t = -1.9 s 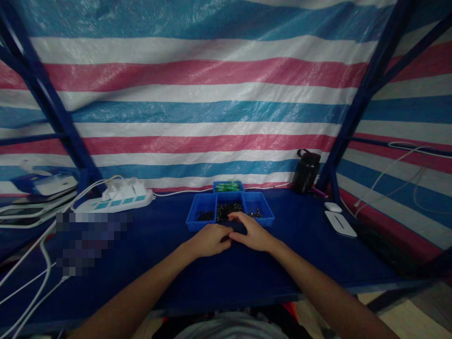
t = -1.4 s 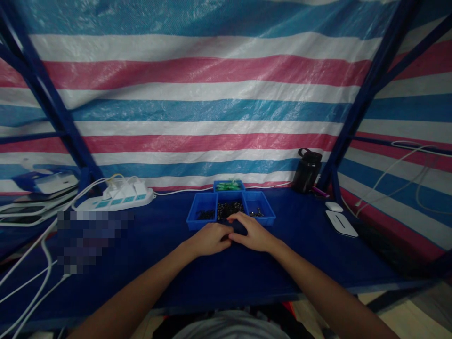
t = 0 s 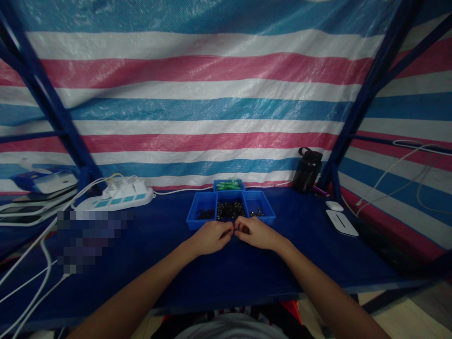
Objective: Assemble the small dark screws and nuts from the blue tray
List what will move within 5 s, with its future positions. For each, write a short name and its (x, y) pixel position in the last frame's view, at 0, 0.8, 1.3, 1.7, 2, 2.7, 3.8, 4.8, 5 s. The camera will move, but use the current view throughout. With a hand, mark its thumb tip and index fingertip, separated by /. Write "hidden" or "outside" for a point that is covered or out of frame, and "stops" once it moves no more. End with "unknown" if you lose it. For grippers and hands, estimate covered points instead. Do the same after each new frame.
right hand: (238, 234)/(236, 232) (235, 234)/(236, 234) (234, 234)/(236, 235) (235, 234)/(235, 230) (236, 232)/(236, 233) (237, 232)/(236, 230) (237, 234)/(237, 234) (259, 208)/(260, 209) (254, 209)/(253, 207)

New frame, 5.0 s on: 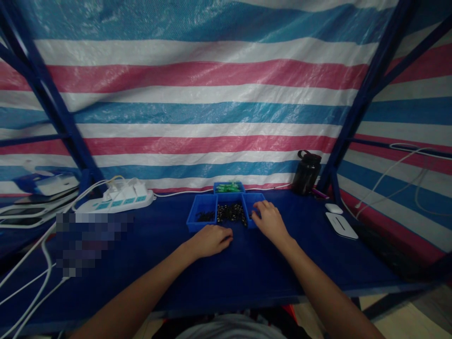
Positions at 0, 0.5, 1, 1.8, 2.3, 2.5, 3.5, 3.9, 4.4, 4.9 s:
left hand: (231, 240)/(230, 242) (230, 248)/(219, 255) (230, 245)/(220, 252) (229, 245)/(220, 252) (229, 245)/(220, 251) (229, 245)/(220, 251) (230, 241)/(231, 240) (231, 242)/(232, 241) (232, 240)/(229, 240) (230, 240)/(227, 242)
right hand: (254, 212)/(253, 209) (234, 233)/(228, 220) (232, 232)/(226, 220) (235, 233)/(233, 233) (236, 234)/(234, 235) (237, 234)/(234, 235) (241, 243)/(237, 236) (240, 241)/(236, 235) (237, 239)/(238, 241) (235, 236)/(235, 240)

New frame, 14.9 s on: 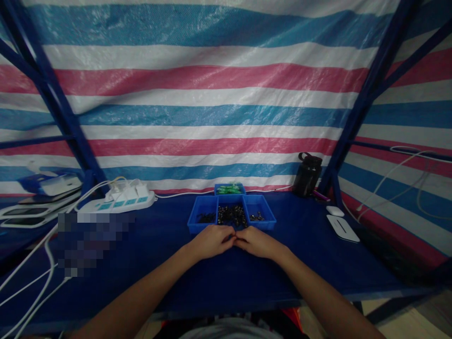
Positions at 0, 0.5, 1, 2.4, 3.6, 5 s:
right hand: (235, 243)/(232, 247) (235, 241)/(237, 241) (235, 238)/(236, 241) (239, 240)/(237, 235) (239, 237)/(235, 226) (242, 235)/(243, 232)

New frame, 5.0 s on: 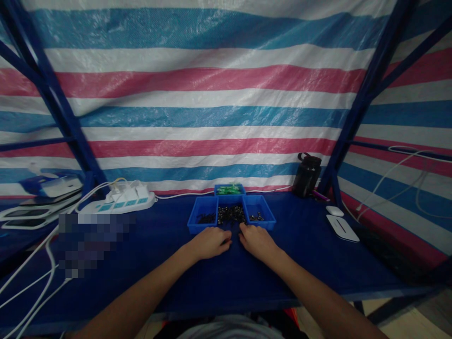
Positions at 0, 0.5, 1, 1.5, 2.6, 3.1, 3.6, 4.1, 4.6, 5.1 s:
right hand: (242, 235)/(242, 233) (237, 240)/(239, 239) (234, 244)/(235, 243) (238, 246)/(238, 245) (235, 241)/(237, 246) (238, 242)/(239, 244) (234, 241)/(237, 243) stops

